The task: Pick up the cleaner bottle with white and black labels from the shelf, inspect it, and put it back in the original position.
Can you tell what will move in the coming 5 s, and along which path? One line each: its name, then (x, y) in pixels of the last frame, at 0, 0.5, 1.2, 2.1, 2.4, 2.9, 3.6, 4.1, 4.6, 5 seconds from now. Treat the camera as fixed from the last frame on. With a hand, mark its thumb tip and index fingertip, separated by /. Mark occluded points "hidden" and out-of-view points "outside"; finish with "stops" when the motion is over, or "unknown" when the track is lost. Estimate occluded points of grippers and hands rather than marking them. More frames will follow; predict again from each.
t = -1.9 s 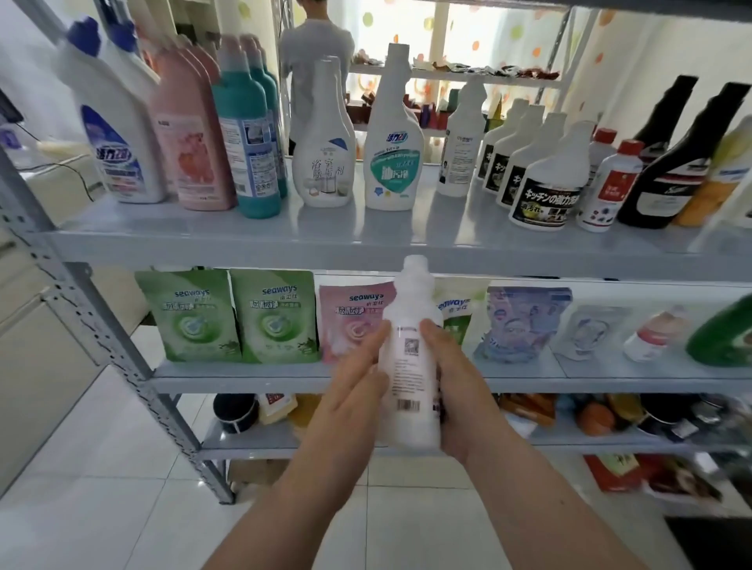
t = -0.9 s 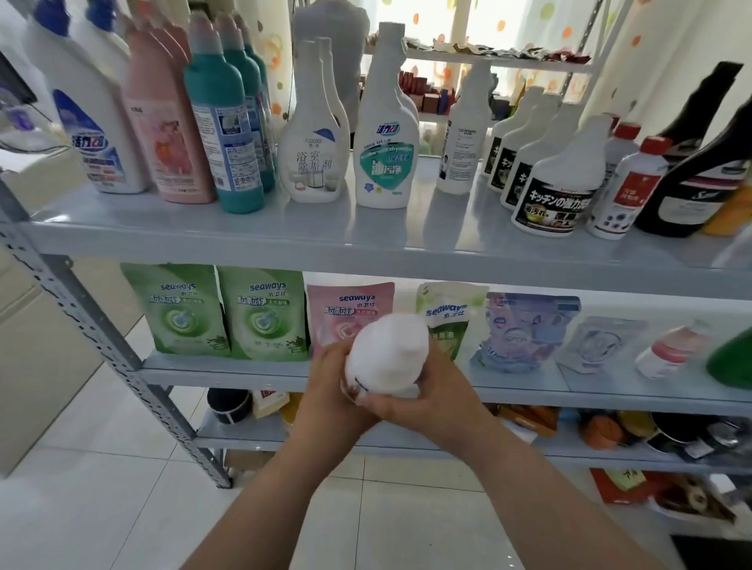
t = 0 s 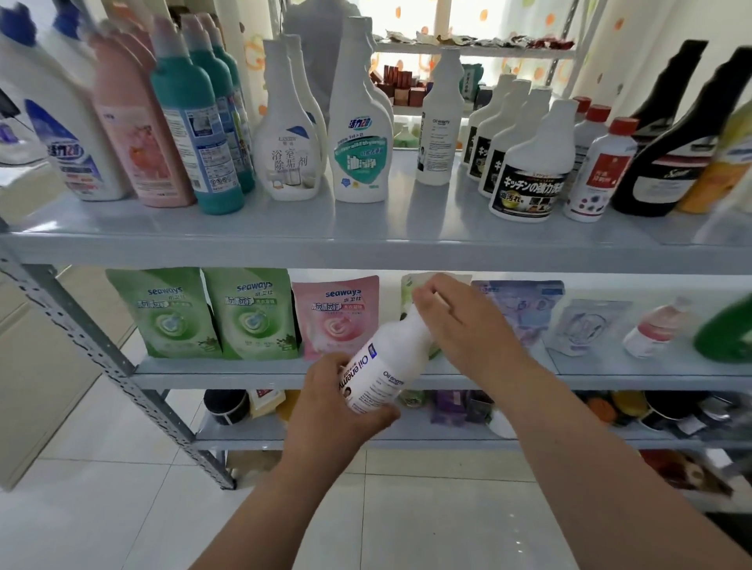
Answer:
slim white Oil enemy bottle: (388, 358) (346, 400) (356, 345) (515, 142) (503, 145) (497, 151) (441, 126) (438, 119) stops
slim white Oil enemy bottle: (441, 120) (441, 120) (441, 120) (447, 111) (445, 109) (436, 144) (405, 153) (402, 150) (399, 151) (381, 225)
left hand: (404, 417)/(359, 360) (368, 454)/(351, 383) (347, 379)/(345, 340) (466, 156)/(418, 115) (468, 137)/(423, 106) (441, 191)/(414, 131) (419, 199)/(379, 157) (416, 193)/(384, 168) (407, 199)/(390, 171) (373, 273)/(371, 240)
right hand: (415, 290)/(423, 312) (407, 292)/(383, 301) (381, 313)/(383, 286) (498, 160)/(526, 122) (485, 168)/(506, 135) (483, 168)/(508, 139) (419, 165)/(436, 151) (425, 154)/(448, 147) (431, 225)/(434, 213) (419, 265)/(415, 231)

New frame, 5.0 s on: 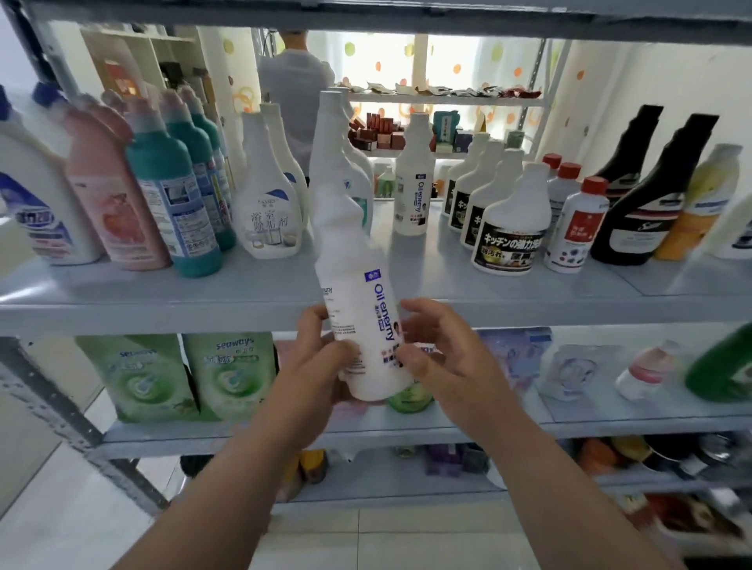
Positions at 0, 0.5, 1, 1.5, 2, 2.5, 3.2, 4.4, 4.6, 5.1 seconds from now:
slim white Oil enemy bottle: (360, 303) (327, 424) (307, 478) (450, 462) (485, 409) (461, 417) (441, 430) (542, 323) (518, 275) (458, 209)
left hand: (353, 351)/(351, 312) (280, 459)/(313, 425) (313, 471)/(330, 415) (421, 464)/(441, 449) (482, 476)/(448, 410) (430, 467)/(400, 405) (432, 497)/(405, 425) (506, 365)/(483, 343) (478, 320)/(463, 305) (396, 273)/(392, 259)
right hand: (400, 346)/(395, 308) (334, 441)/(341, 403) (351, 439)/(336, 398) (439, 413)/(427, 392) (462, 406)/(456, 365) (496, 372)/(480, 374) (466, 354)/(473, 368) (545, 293)/(529, 271) (512, 276)/(515, 235) (432, 240)/(469, 192)

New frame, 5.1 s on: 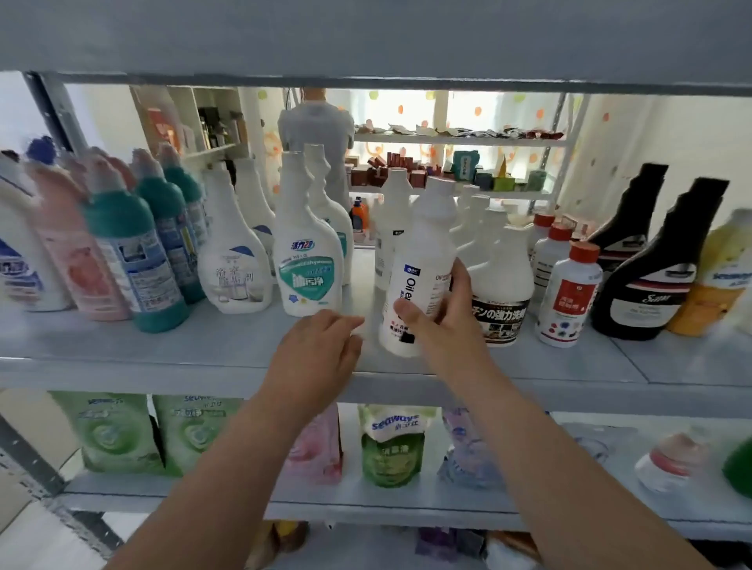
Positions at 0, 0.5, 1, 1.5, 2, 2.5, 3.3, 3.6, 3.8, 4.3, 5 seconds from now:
slim white Oil enemy bottle: (419, 273) (392, 265) (389, 257) stops
white cleaner bottle with black label: (501, 289) (501, 289) (501, 289) (501, 289) (494, 289) (538, 316) (496, 496) (475, 543) (485, 568) (541, 528) (577, 505)
left hand: (355, 336)/(357, 317) (354, 352)/(347, 338) (346, 352)/(346, 333) (369, 361)/(372, 345) (488, 322)/(446, 281) (527, 353)/(492, 315) (452, 489)/(466, 477) (459, 563)/(445, 523) outside/(450, 516) (502, 519)/(547, 515) (534, 479)/(579, 498)
right hand: (393, 304)/(439, 252) (369, 295)/(416, 247) (374, 303)/(421, 258) (485, 380)/(480, 368) (557, 362)/(559, 360) (561, 370)/(550, 353) (525, 458)/(462, 456) (477, 548)/(466, 480) outside/(492, 481) (580, 488)/(540, 453) (591, 475)/(568, 389)

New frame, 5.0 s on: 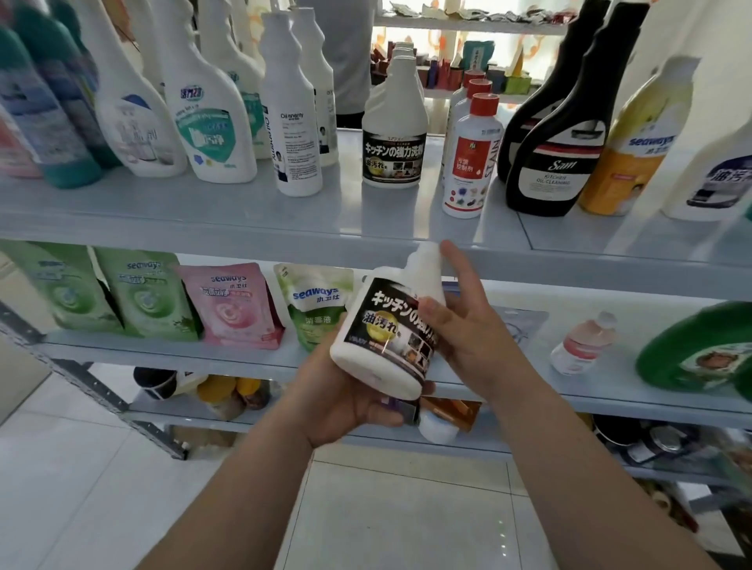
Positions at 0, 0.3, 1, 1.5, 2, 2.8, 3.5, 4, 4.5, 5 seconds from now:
white cleaner bottle with black label: (391, 326) (356, 340) (295, 376) (225, 377) (316, 291) (426, 168) (400, 161) (349, 132) (339, 130) (338, 127)
white cleaner bottle with black label: (394, 128) (394, 128) (394, 128) (394, 128) (394, 128) (399, 126) (308, 172) (291, 168) (289, 167) (289, 194)
left hand: (375, 314)/(420, 334) (367, 385)/(364, 321) (321, 423)/(302, 340) (233, 413)/(256, 338) (294, 315)/(318, 278) (410, 154)/(368, 109) (315, 202)/(275, 142) (292, 199)/(260, 133) (288, 193)/(263, 143) (280, 219)/(265, 187)
right hand: (408, 301)/(435, 244) (356, 361)/(379, 269) (346, 293)/(360, 321) (257, 340)/(263, 306) (298, 307)/(356, 232) (404, 196)/(458, 129) (376, 181)/(425, 129) (338, 174)/(370, 107) (345, 188)/(356, 153) (314, 231)/(323, 198)

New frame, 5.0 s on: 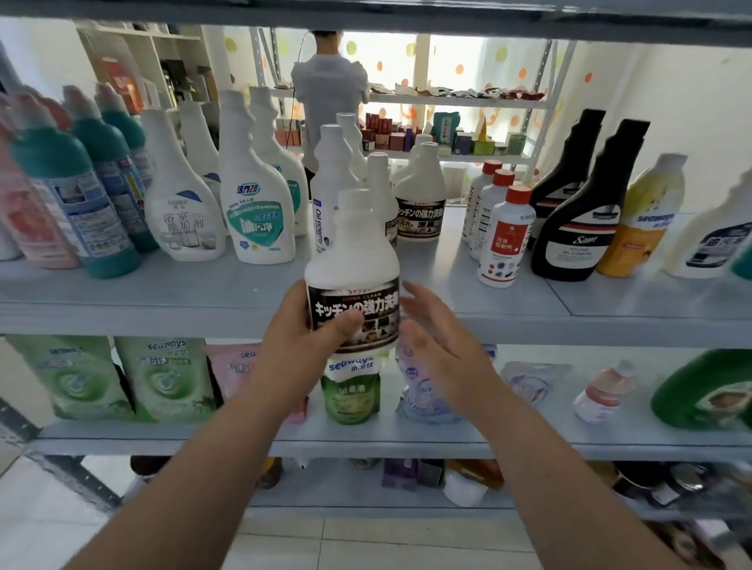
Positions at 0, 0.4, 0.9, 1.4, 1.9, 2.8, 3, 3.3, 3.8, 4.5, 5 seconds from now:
white cleaner bottle with black label: (353, 282) (371, 381) (343, 431) (445, 427) (466, 416) (437, 429) (427, 439) (420, 466) (337, 414) (516, 268) (560, 254)
white cleaner bottle with black label: (421, 196) (421, 196) (421, 196) (421, 196) (421, 196) (421, 196) (421, 196) (421, 196) (421, 196) (421, 196) (435, 190)
left hand: (365, 313)/(339, 280) (364, 423)/(361, 370) (365, 449)/(338, 404) (405, 407)/(440, 416) (440, 393)/(471, 401) (445, 474)/(405, 400) (436, 489)/(401, 407) (431, 519)/(407, 419) (327, 428)/(332, 387) (444, 235)/(454, 212) (446, 213)/(410, 151)
right hand: (396, 322)/(392, 286) (407, 388)/(394, 363) (399, 446)/(372, 422) (467, 402)/(436, 391) (480, 409)/(448, 377) (465, 375)/(472, 382) (452, 361)/(469, 383) (442, 376)/(446, 401) (378, 399)/(367, 357) (509, 277)/(539, 233) (548, 269)/(572, 223)

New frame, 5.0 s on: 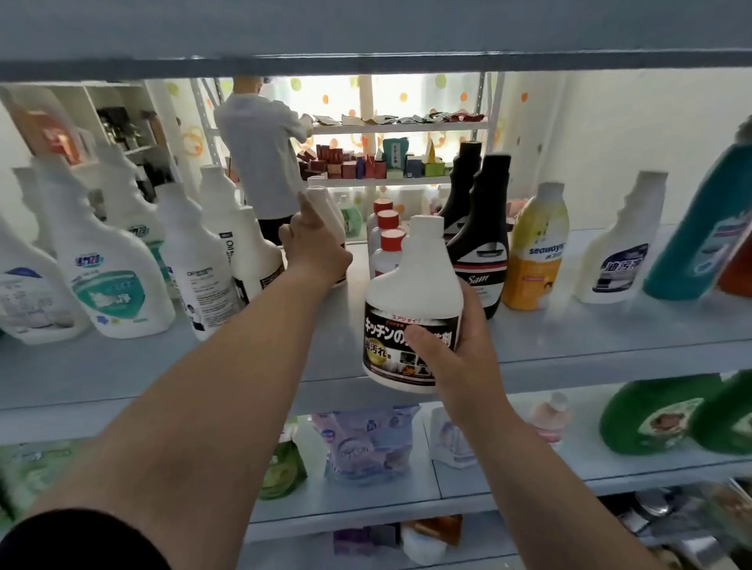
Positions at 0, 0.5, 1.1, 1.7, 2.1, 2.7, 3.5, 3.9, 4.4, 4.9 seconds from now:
white cleaner bottle with black label: (412, 313) (413, 322) (309, 318) (238, 304) stops
white cleaner bottle with black label: (328, 233) (347, 257) (190, 324) (148, 331) (123, 412) (211, 548) (334, 509) (365, 459) (343, 487) (315, 531)
left hand: (344, 255)/(295, 195) (364, 270)/(321, 210) (205, 344)/(138, 270) (161, 371)/(131, 328) (99, 463)/(115, 406) outside/(208, 567) outside/(321, 484) (346, 488)/(350, 457) (323, 485)/(360, 484) outside/(297, 492)
right hand: (405, 329)/(434, 271) (405, 339)/(428, 283) (289, 340)/(328, 285) (243, 325)/(275, 280) (203, 415)/(206, 368) (244, 538)/(247, 503) outside/(341, 453) (376, 450)/(363, 426) (359, 460)/(361, 406) (333, 502)/(331, 467)

